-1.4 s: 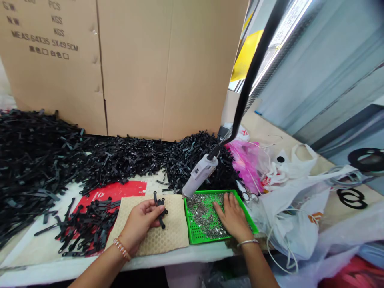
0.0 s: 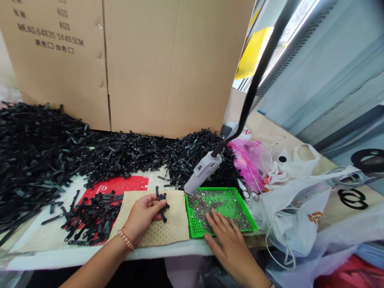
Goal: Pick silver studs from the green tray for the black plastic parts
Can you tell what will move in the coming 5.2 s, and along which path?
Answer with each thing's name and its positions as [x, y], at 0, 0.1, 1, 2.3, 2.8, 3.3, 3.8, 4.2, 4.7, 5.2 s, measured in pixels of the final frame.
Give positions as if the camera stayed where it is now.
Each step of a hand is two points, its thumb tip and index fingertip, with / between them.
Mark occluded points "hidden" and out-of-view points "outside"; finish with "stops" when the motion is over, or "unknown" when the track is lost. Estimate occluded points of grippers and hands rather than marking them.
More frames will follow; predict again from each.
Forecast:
right hand: [205, 235]/[206, 214] [205, 239]/[203, 216] [207, 229]/[208, 235] [196, 231]/[189, 210] [206, 238]/[202, 213] [217, 216]/[221, 199] [214, 218]/[220, 203] [195, 215]/[203, 197] [204, 235]/[205, 212] [213, 235]/[218, 217]

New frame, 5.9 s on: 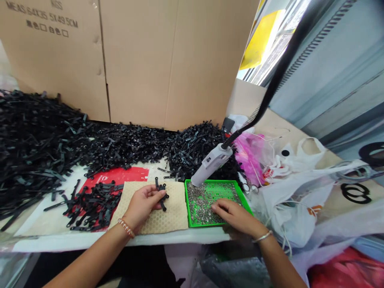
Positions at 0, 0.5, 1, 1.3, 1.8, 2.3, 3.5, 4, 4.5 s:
right hand: [212, 204]/[217, 214] [211, 205]/[212, 212] [203, 213]/[201, 197] [218, 212]/[223, 197] [219, 201]/[227, 189] [211, 211]/[217, 195] [199, 217]/[202, 198] [208, 223]/[213, 204] [220, 209]/[221, 195]

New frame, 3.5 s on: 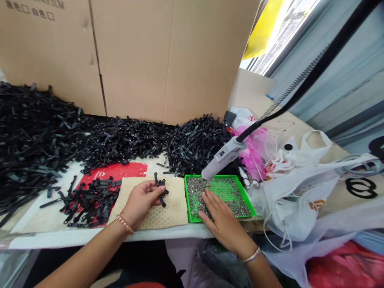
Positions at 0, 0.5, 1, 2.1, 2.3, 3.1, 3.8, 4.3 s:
right hand: [199, 213]/[202, 193] [209, 219]/[213, 200] [220, 205]/[222, 190] [217, 202]/[218, 189] [226, 194]/[226, 185] [223, 195]/[218, 188] [223, 195]/[219, 189] [228, 195]/[221, 188]

